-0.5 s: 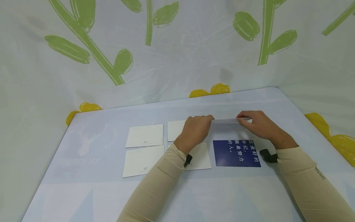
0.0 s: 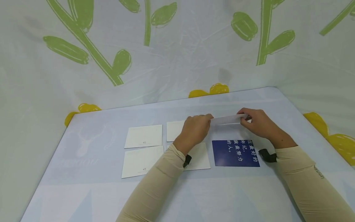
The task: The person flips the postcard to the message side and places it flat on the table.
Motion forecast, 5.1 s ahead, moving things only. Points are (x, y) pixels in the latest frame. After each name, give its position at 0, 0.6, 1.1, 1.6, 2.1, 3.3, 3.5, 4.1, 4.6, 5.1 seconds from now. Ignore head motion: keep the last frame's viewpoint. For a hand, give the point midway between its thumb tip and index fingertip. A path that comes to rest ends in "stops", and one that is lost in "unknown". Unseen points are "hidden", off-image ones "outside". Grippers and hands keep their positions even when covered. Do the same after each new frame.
red postcard with white back: (226, 120) (225, 121) (225, 121) (225, 121) (225, 123) (224, 124) stops
left hand: (210, 120) (209, 118) (209, 118) (210, 117) (210, 123) (213, 132) (213, 133) (220, 137) (228, 154) (226, 158)
right hand: (239, 118) (239, 117) (238, 116) (237, 114) (236, 113) (234, 124) (234, 125) stops

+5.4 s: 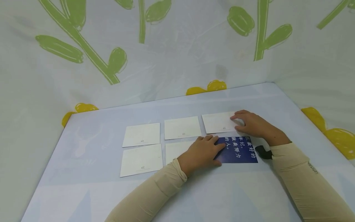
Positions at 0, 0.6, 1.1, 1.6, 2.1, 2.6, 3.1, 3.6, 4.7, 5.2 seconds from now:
blue postcard with white back: (234, 150) (234, 150) (234, 150) (234, 150) (231, 150) (231, 149) (231, 148) (230, 146) (228, 142) (226, 139)
left hand: (223, 155) (223, 156) (223, 156) (222, 156) (220, 159) (218, 161) (217, 157) (218, 155) (217, 144) (215, 137)
right hand: (233, 124) (233, 122) (234, 138) (233, 155) (234, 158) (235, 160) (236, 158) (238, 155) (240, 143) (237, 135)

